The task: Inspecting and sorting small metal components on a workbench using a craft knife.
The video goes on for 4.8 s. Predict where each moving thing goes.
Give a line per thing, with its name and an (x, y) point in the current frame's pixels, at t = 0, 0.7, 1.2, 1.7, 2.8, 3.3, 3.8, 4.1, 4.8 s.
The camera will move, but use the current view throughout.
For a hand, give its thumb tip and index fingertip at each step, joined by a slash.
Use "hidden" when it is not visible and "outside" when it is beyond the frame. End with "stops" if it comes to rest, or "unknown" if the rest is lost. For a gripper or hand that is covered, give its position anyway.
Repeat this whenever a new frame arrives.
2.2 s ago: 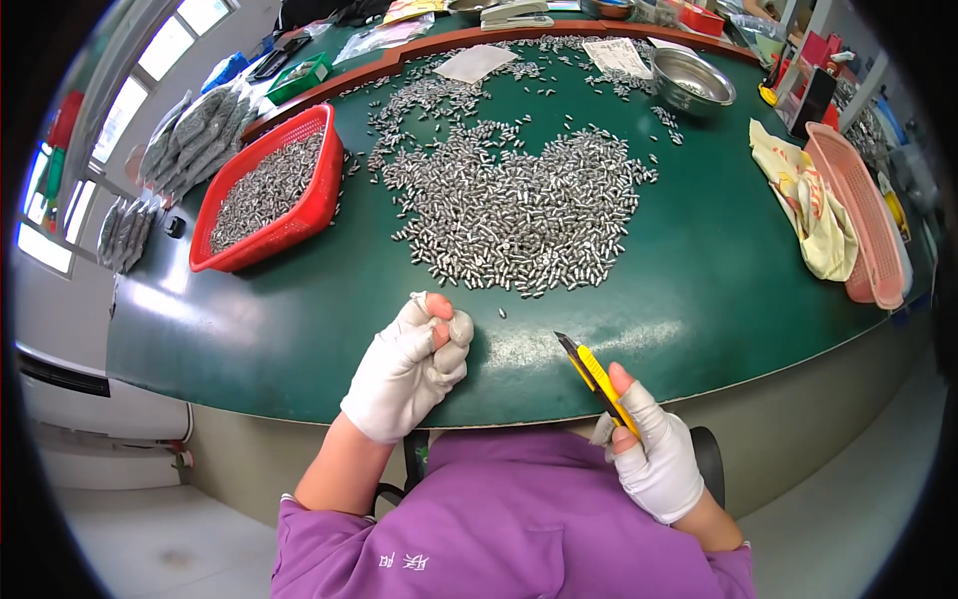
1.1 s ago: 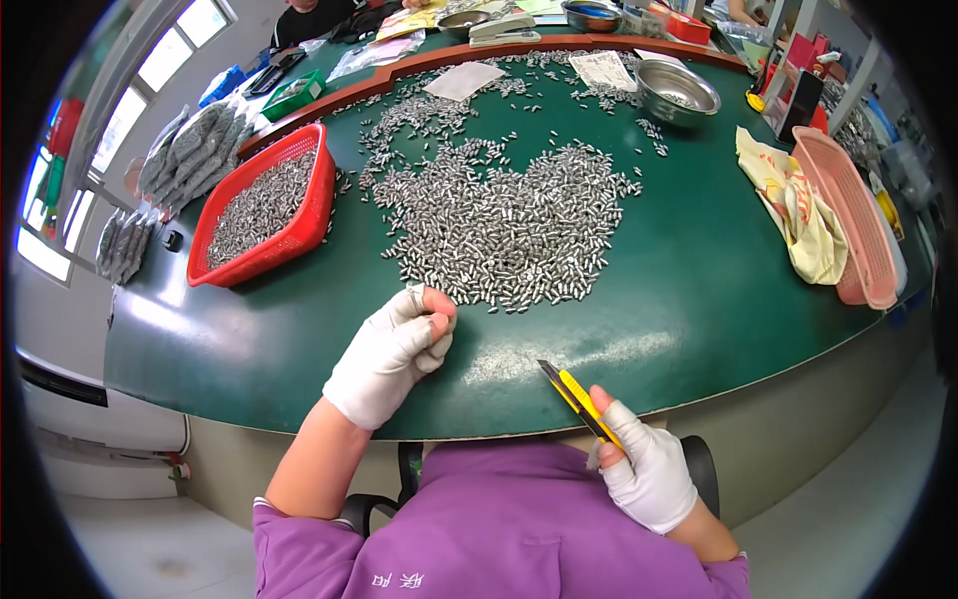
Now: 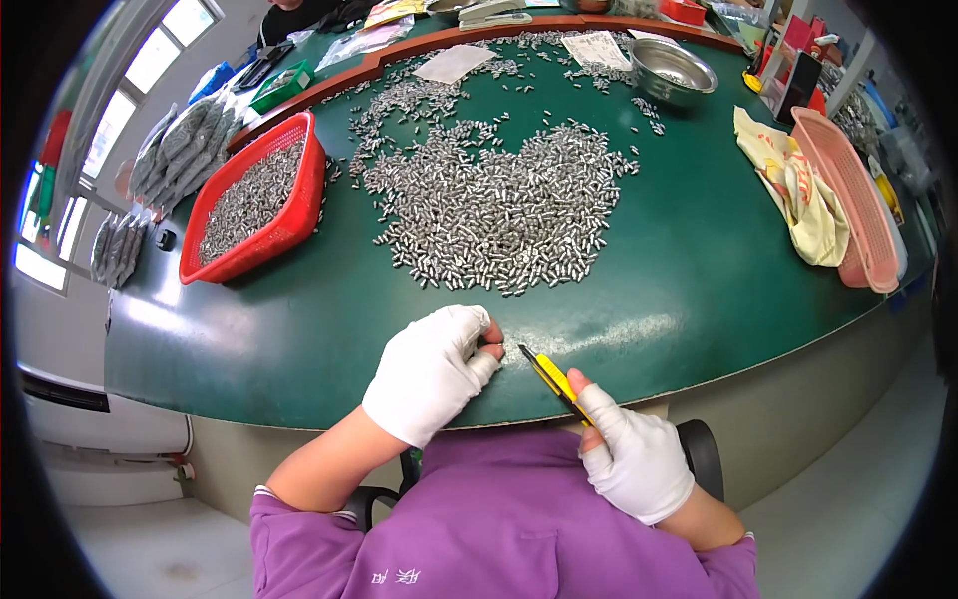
yellow craft knife: (560, 383) (538, 380) (540, 381) (542, 381) (699, 235) stops
left hand: (489, 356)/(489, 337) (485, 358)/(482, 351) (492, 365)/(486, 359) (498, 365)/(487, 356) (457, 266)/(457, 267) (455, 279)/(461, 282) (440, 264)/(462, 274) (418, 242)/(434, 255) (429, 247)/(451, 259)
right hand: (588, 435)/(577, 369) (576, 440)/(552, 376) (579, 436)/(554, 376) (586, 433)/(554, 376) (475, 274)/(480, 255) (477, 289)/(473, 268) (479, 286)/(464, 262) (517, 228)/(513, 218) (504, 295)/(499, 282)

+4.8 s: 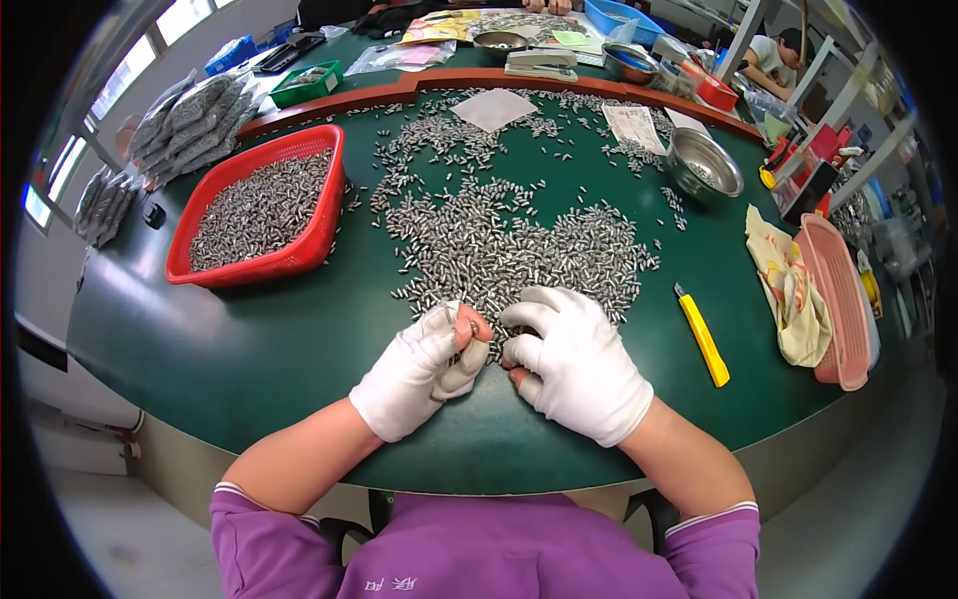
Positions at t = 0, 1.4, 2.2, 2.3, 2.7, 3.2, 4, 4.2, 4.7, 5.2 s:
left hand: (463, 321)/(480, 334) (490, 348)/(504, 356) (460, 317)/(473, 308) (460, 316)/(472, 307) (487, 339)/(491, 344) (487, 345)/(498, 352) (479, 336)/(496, 343) (491, 354)/(501, 351) (486, 346)/(496, 352) (479, 339)/(496, 346)
right hand: (519, 371)/(517, 358) (521, 346)/(521, 327) (518, 357)/(519, 343) (515, 364)/(515, 351) (514, 354)/(520, 335) (533, 354)/(535, 338) (518, 358)/(525, 343) stops

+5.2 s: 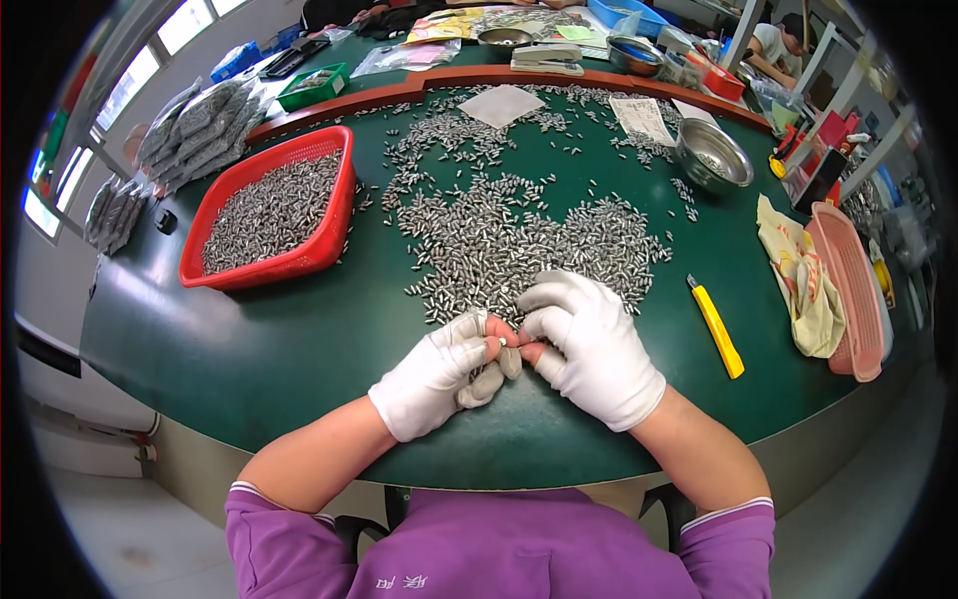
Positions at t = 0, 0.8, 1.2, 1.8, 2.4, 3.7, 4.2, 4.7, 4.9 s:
left hand: (491, 334)/(509, 340) (502, 345)/(510, 343) (485, 325)/(500, 336) (512, 358)/(519, 349) (483, 325)/(507, 337) (488, 328)/(506, 334) (497, 334)/(508, 334) (502, 345)/(510, 336) (505, 349)/(512, 338)

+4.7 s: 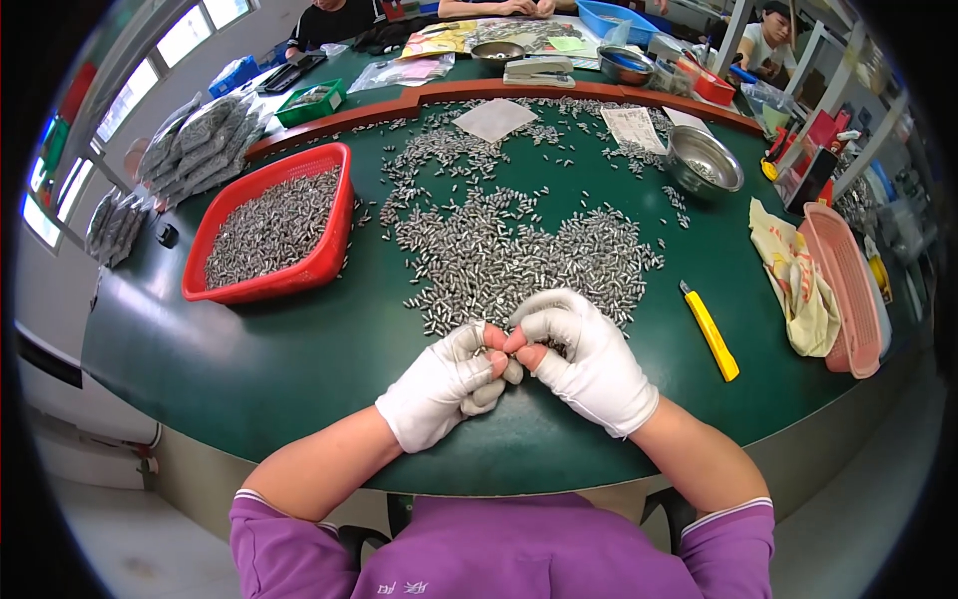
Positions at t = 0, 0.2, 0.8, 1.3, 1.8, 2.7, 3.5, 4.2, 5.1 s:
left hand: (499, 355)/(506, 346) (502, 358)/(509, 348) (492, 351)/(511, 354) (473, 325)/(483, 317) (502, 362)/(510, 357) (469, 322)/(480, 317) (501, 355)/(502, 360) (473, 327)/(488, 320) (501, 354)/(508, 357)

